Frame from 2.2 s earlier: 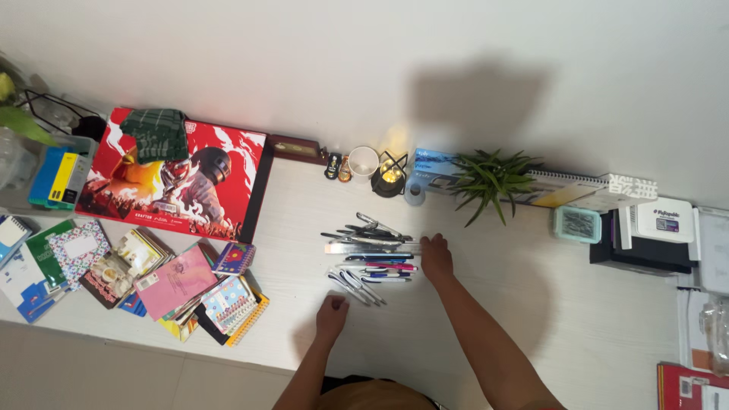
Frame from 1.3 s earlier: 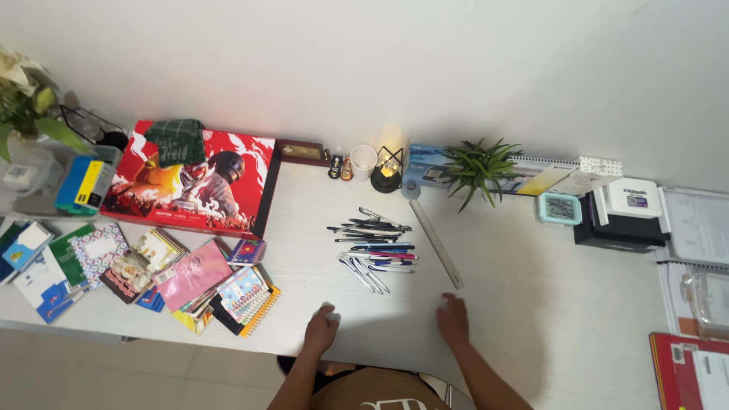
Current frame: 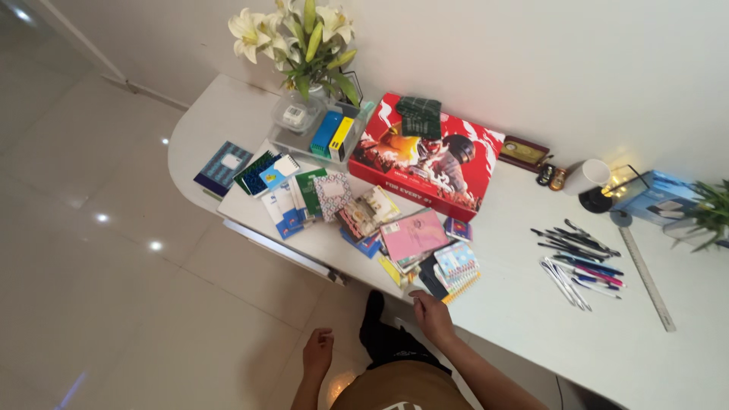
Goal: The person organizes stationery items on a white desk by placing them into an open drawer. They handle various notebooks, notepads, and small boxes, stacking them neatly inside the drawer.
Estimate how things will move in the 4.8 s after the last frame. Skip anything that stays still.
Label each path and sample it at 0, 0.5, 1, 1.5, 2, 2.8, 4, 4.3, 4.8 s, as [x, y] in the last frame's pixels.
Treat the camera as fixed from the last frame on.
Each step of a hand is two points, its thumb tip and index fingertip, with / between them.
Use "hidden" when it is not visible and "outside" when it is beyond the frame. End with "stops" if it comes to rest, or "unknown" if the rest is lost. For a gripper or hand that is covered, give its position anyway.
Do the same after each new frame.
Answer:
white drawer: [282, 252] [282, 252] [282, 252] [282, 252] [275, 266] [274, 273] [261, 294] [263, 299] [267, 320]
left hand: [333, 331]/[331, 327] [314, 260]/[314, 255] [277, 214]/[276, 209] [243, 222]/[239, 226] [210, 248]/[212, 249] [196, 276]/[205, 268] [156, 340]/[174, 319] [155, 339]/[174, 319] [138, 256]/[145, 246]
right hand: [416, 302]/[412, 294] [383, 231]/[381, 226] [352, 194]/[351, 190] [278, 266]/[289, 261] [267, 284]/[289, 264] [239, 324]/[266, 299] [211, 376]/[235, 351] [213, 363]/[227, 354] [172, 320]/[181, 315]

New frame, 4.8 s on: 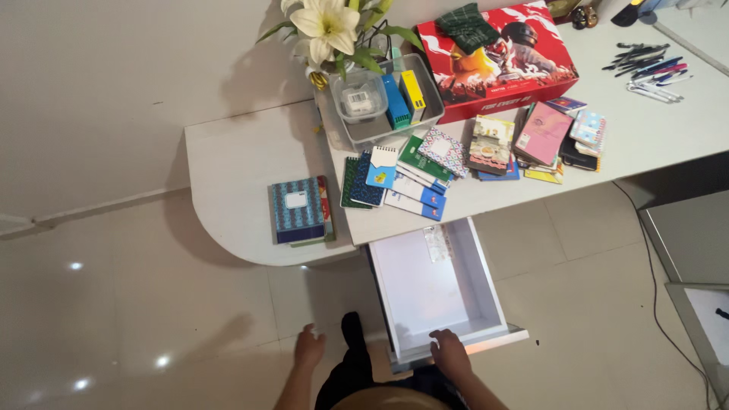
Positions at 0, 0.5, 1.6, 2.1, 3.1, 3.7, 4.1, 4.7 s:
stack of colorful notebooks: [302, 211] [302, 211] [308, 211] [306, 207] [332, 274] [348, 287] [370, 291] [465, 333]
blue wave-patterned notebook: [297, 210] [297, 210] [306, 212] [304, 206] [324, 275] [337, 282] [350, 285] [460, 328]
light green binder notebook: hidden hidden hidden hidden [397, 226] [426, 299] [471, 310] [535, 342]
pink bunny cartoon notebook: hidden hidden hidden hidden [388, 276] [405, 301] [441, 309] hidden
left hand: [325, 329]/[311, 319] [282, 254]/[266, 251] [317, 233]/[311, 240] [310, 222]/[308, 224] [303, 285]/[305, 254] [311, 289]/[317, 272] [324, 298]/[334, 285] [451, 350]/[430, 311]
right hand: [429, 340]/[428, 331] [380, 292]/[376, 286] [381, 291]/[379, 289] [384, 294]/[381, 290] [373, 288]/[391, 259] [415, 310]/[425, 284] [458, 328]/[466, 298] [517, 363]/[528, 319]

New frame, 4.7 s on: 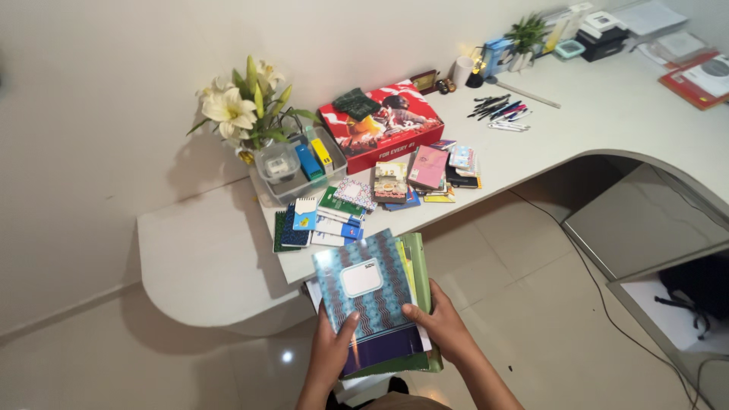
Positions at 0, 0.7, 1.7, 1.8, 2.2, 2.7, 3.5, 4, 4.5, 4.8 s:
stack of colorful notebooks: [371, 304] [416, 309] [353, 308] [335, 312] [306, 297] [265, 305] [251, 314] [266, 317] [267, 311] [270, 309]
blue wave-patterned notebook: [367, 301] [426, 308] [444, 276] [443, 269] [331, 286] [262, 305] [247, 314] [263, 317] [265, 312] [267, 310]
light green binder notebook: [418, 290] hidden hidden hidden hidden [297, 263] [387, 289] [362, 282] [340, 281] [340, 278]
left hand: [355, 313]/[340, 291] [372, 301]/[370, 288] [326, 316]/[326, 310] [301, 321]/[314, 315] [264, 305]/[280, 296] [244, 307]/[258, 298] [225, 320]/[235, 313] [244, 320]/[254, 316] [246, 311]/[255, 309] [249, 310]/[257, 308]
right hand: [402, 306]/[412, 277] [450, 306]/[443, 283] [463, 276]/[457, 271] [460, 272]/[453, 269] [357, 281]/[356, 266] [298, 282]/[305, 271] [401, 295]/[417, 286] [369, 295]/[373, 273] [352, 287]/[362, 270] [357, 283]/[368, 277]

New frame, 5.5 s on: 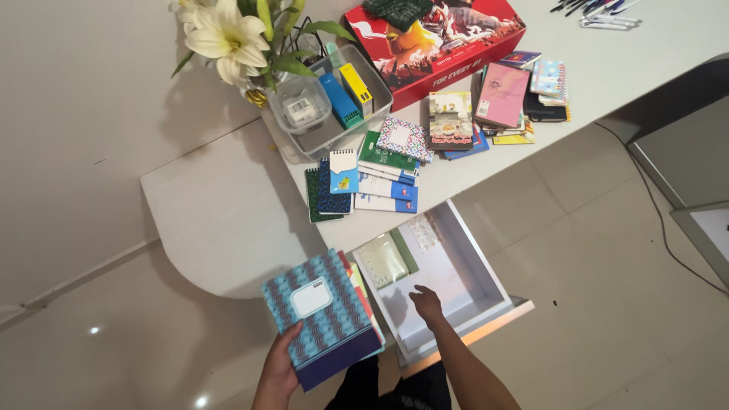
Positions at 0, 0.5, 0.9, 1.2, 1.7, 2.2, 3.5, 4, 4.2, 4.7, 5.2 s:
stack of colorful notebooks: [322, 318] [348, 327] [348, 320] [343, 317] [343, 316] [308, 299] [317, 307] [300, 312] [299, 314] [307, 319] [311, 322]
blue wave-patterned notebook: [320, 318] [347, 327] [344, 323] [338, 320] [337, 318] [296, 301] [305, 306] [288, 310] [287, 312] [298, 317] [303, 321]
pink bunny cartoon notebook: hidden hidden hidden hidden [398, 331] [407, 321] [389, 335] [414, 264] [402, 246] [395, 244] [394, 246]
left hand: [299, 325]/[307, 314] [325, 328]/[331, 313] [325, 317]/[331, 307] [318, 317]/[325, 305] [315, 316]/[323, 302] [276, 308]/[294, 296] [292, 309]/[311, 301] [273, 313]/[288, 308] [272, 314]/[286, 310] [283, 317]/[295, 314] [288, 324]/[298, 319]
right hand: [405, 290]/[412, 281] [390, 314]/[378, 298] [386, 322]/[395, 284] [406, 301]/[390, 290] [394, 307]/[390, 290] [434, 286]/[429, 265] [413, 325]/[411, 303] [430, 280]/[434, 267] [415, 260]/[416, 251] [405, 255]/[410, 240] [407, 256]/[412, 239]

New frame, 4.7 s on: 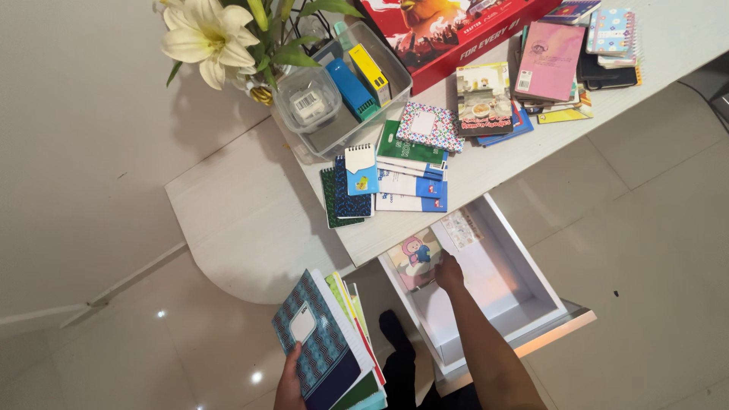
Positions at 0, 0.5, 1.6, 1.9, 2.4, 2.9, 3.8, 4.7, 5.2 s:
stack of colorful notebooks: [326, 342] [332, 343] [335, 343] [332, 342] [328, 346] [367, 375] outside [368, 365] [342, 380]
blue wave-patterned notebook: [316, 341] [323, 342] [327, 343] [325, 343] [321, 345] [360, 371] outside [349, 373] [325, 386]
pink bunny cartoon notebook: [417, 261] [416, 260] [414, 276] stops
dark green cartoon notebook: hidden hidden hidden hidden hidden hidden outside [444, 361] [456, 315]
left hand: [299, 343]/[313, 336] [306, 347]/[318, 338] [308, 348]/[319, 337] [304, 348]/[315, 336] [294, 348]/[315, 332] [337, 366]/[349, 338] outside/[357, 392] [338, 382]/[360, 360] [311, 396]/[329, 368]
right hand: [433, 261]/[438, 244] [435, 261]/[441, 241] [428, 283]/[436, 271] [440, 296]/[444, 288] [441, 334]/[431, 324] outside/[414, 358] outside/[526, 378] [489, 396]/[470, 366] [493, 332]/[492, 306]

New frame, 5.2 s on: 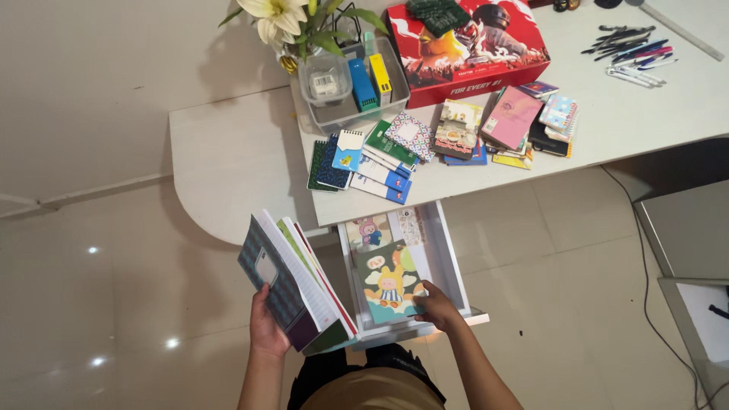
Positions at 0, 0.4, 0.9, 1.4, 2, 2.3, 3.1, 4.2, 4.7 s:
stack of colorful notebooks: [292, 284] [283, 293] [289, 296] [296, 295] [289, 296] [293, 293] [356, 273] [366, 287] [340, 298]
blue wave-patterned notebook: [277, 284] [267, 293] [276, 295] [281, 293] [278, 295] [281, 292] [360, 273] [387, 283] [384, 271]
dark green cartoon notebook: [391, 281] [400, 272] [381, 246] [374, 235] [372, 238] [372, 236] hidden hidden hidden
left hand: [265, 285]/[283, 274] [255, 296]/[276, 286] [262, 295]/[279, 288] [270, 293]/[285, 286] [266, 294]/[280, 287] [267, 291]/[281, 285] [316, 264]/[329, 250] [324, 283]/[322, 256] [314, 295]/[319, 276]
right hand: [414, 298]/[420, 283] [411, 286]/[412, 281] [394, 256]/[394, 248] [381, 244]/[392, 230] [383, 244]/[395, 234] [388, 240]/[396, 228] [385, 270]/[386, 245] [413, 285]/[405, 268] [411, 281]/[407, 266]

